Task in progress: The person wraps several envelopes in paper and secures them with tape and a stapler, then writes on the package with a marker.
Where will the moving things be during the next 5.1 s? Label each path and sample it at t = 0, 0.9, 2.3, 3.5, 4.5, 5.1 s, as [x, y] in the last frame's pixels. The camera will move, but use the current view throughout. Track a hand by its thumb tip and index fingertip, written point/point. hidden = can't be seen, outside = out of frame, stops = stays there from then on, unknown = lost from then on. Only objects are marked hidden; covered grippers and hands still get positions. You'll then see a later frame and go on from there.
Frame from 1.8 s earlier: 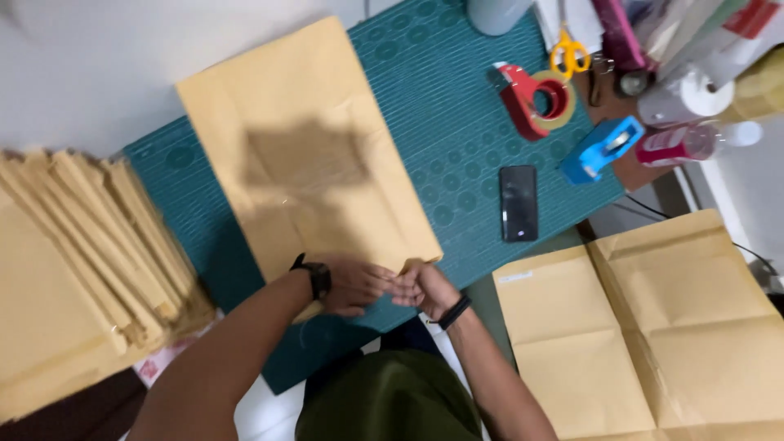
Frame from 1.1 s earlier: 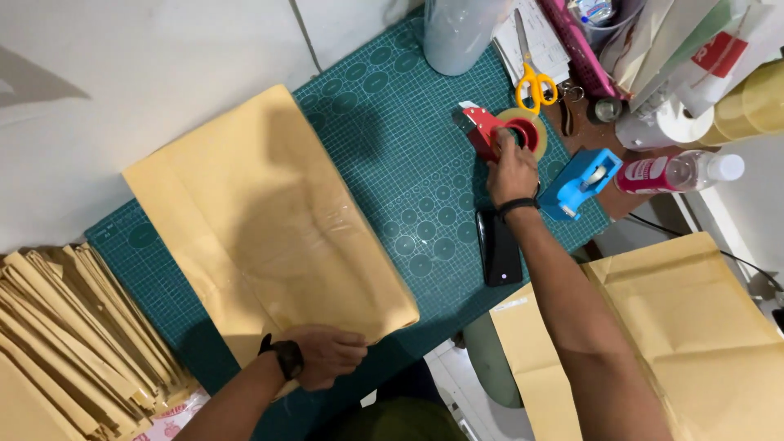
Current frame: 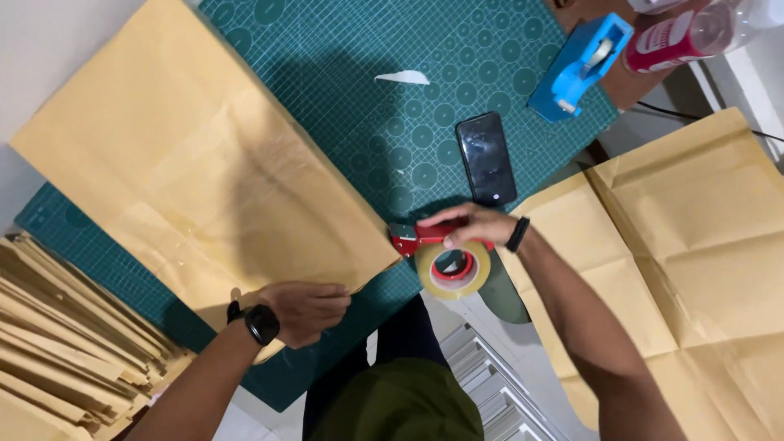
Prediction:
red packing tape dispenser: [447, 260] [399, 297] [291, 380] [215, 392] outside [440, 425]
left hand: [323, 332]/[331, 311] [328, 323]/[338, 307] [323, 316]/[325, 305] [319, 315]/[322, 305] [322, 323]/[326, 318] [423, 405]/[425, 394]
right hand: [447, 246]/[423, 226] [414, 293]/[418, 254] [297, 372]/[315, 334] [216, 381]/[229, 341] outside/[355, 392] [425, 435]/[446, 415]

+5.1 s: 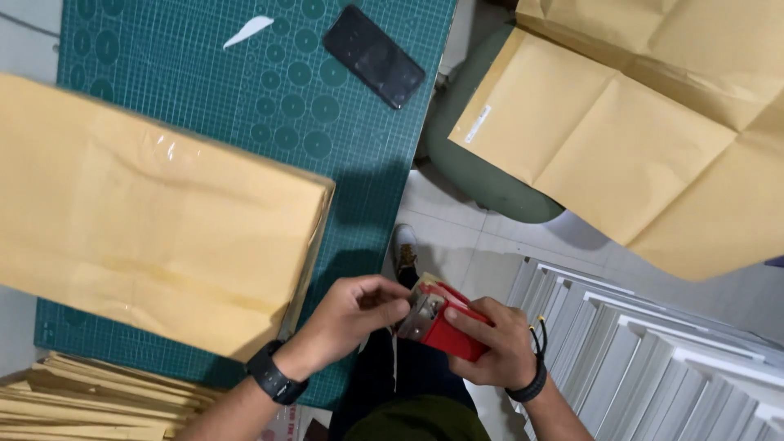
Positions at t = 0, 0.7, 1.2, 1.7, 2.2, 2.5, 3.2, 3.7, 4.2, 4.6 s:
red packing tape dispenser: [443, 321] [418, 215] [391, 238] [352, 259] [308, 354] [275, 406] outside outside outside outside
left hand: [408, 306]/[413, 298] [364, 149]/[362, 158] [272, 139]/[261, 138] [304, 138]/[291, 128] [248, 290]/[254, 256] [247, 291]/[251, 258] [242, 330]/[234, 331] [260, 350]/[255, 358] outside/[312, 437] outside
right hand: [449, 346]/[450, 309] [427, 235]/[426, 187] [393, 233]/[383, 200] [364, 261]/[365, 223] [314, 358]/[321, 320] [280, 416]/[287, 368] outside/[244, 419] outside/[360, 405] outside outside

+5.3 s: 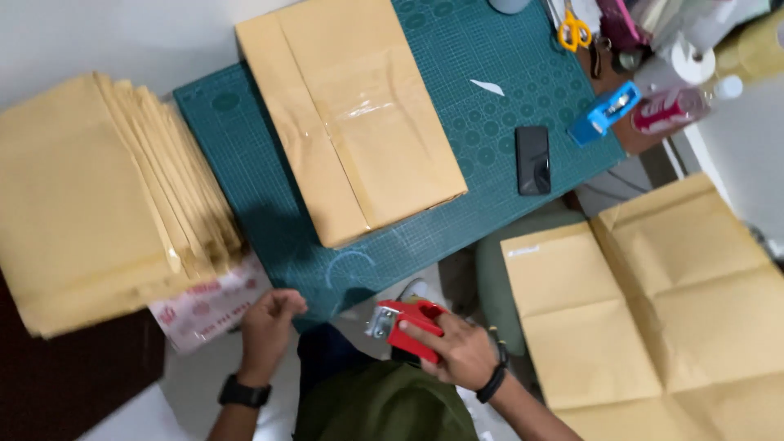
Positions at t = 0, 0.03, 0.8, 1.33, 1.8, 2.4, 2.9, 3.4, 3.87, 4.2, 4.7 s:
red packing tape dispenser: [408, 328] [418, 330] [448, 279] [460, 279] [455, 279] [412, 259] [404, 246] [355, 269] [320, 284] [282, 301] [295, 288]
left hand: [303, 297]/[306, 299] [304, 297]/[307, 299] [455, 166]/[449, 162] [451, 165]/[443, 166] [448, 162]/[437, 148] [389, 188]/[408, 171] [383, 197]/[403, 178] stops
right hand: [423, 357]/[404, 325] [435, 356]/[415, 325] [465, 276]/[469, 252] [475, 278]/[478, 251] [470, 277]/[472, 250] [430, 261]/[443, 243] [419, 251]/[434, 233] [370, 277]/[389, 253] [333, 290]/[355, 264] [295, 302]/[319, 275] [309, 280]/[312, 252]

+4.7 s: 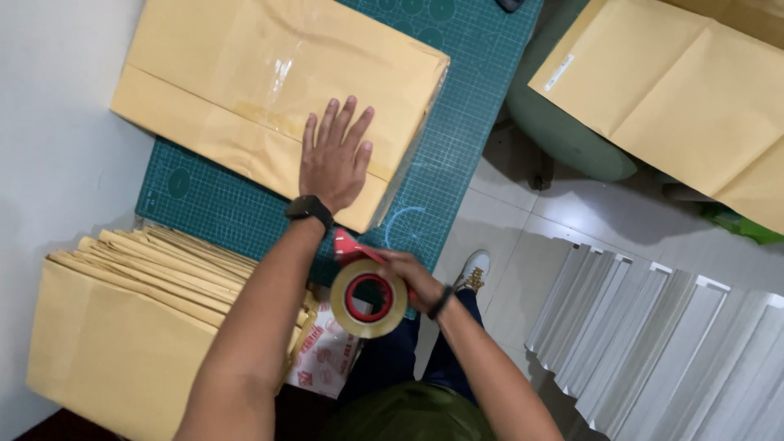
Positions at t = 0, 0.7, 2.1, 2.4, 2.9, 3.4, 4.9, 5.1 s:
brown paper-wrapped package: [279, 88] [279, 88] [279, 88] [279, 88] [279, 88] [279, 88] [303, 96] [304, 102]
red packing tape dispenser: [368, 288] [480, 348] [618, 164] [617, 158] [607, 167] [584, 156] outside outside
left hand: [370, 141]/[373, 107] [368, 219]/[342, 254] [431, 99]/[410, 104] [428, 90]/[417, 61] [451, 55]/[450, 48] [449, 85]/[452, 44] [172, 75]/[139, 65] [156, 51]/[122, 25]
right hand: [373, 272]/[356, 245] [493, 337]/[480, 303] [649, 139]/[616, 112] [647, 134]/[613, 107] [630, 144]/[604, 114] [609, 132]/[584, 100] [399, 2]/outside [428, 46]/[455, 36]

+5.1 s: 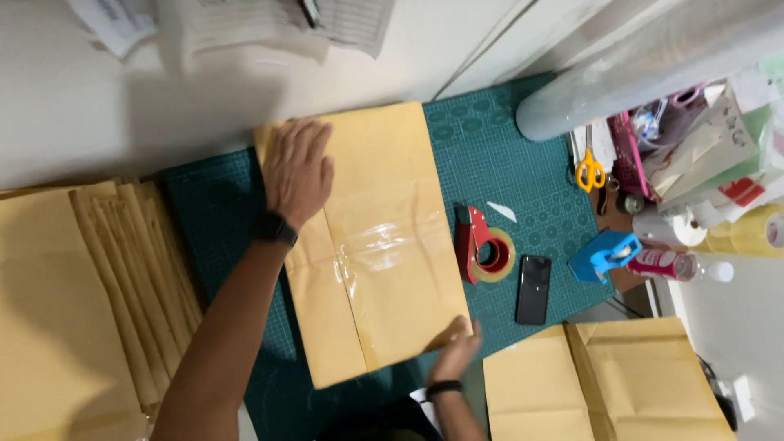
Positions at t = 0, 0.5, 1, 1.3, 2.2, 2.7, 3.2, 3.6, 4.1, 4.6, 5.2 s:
brown paper-wrapped package: [365, 243] [371, 237] [377, 236] [372, 238] [369, 321] [354, 311] stops
red packing tape dispenser: [483, 247] [483, 247] [483, 247] [483, 247] [485, 222] [511, 343] [415, 438] [365, 411] [352, 368] [339, 353] [394, 371]
left hand: [329, 155]/[329, 124] [362, 122]/[356, 110] [309, 131]/[301, 124] [294, 147]/[283, 145] [311, 383]/[283, 369] outside/[481, 393] [376, 440]/outside [230, 364]/[244, 362] [210, 272]/[215, 274] [231, 257]/[227, 249] [299, 276]/[279, 248]
right hand: [467, 316]/[481, 315] [474, 301]/[487, 304] [479, 297]/[490, 300] [479, 299]/[488, 298] [472, 237]/[488, 237] [546, 400]/[529, 361] outside/[432, 433] outside/[362, 423] [361, 414]/[340, 366] [341, 403]/[335, 361] [407, 424]/[395, 383]

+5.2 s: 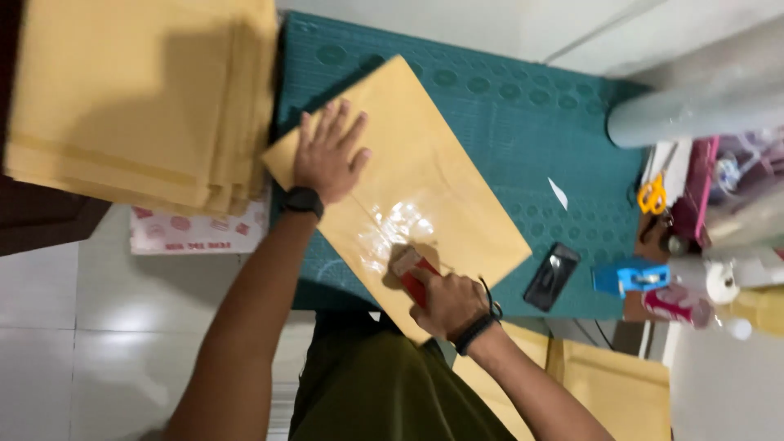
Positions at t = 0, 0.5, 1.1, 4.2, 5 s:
brown paper-wrapped package: [398, 202] [398, 202] [398, 202] hidden [413, 223]
red packing tape dispenser: [414, 272] [470, 339] [544, 348] [531, 165] [531, 165]
left hand: [370, 152]/[366, 116] [454, 271]/[458, 263] [463, 355]/[474, 347] unknown
right hand: [414, 311]/[413, 279] [471, 369]/[466, 343] [546, 358]/[542, 329] [770, 181]/[781, 180] [513, 278]/[504, 277]

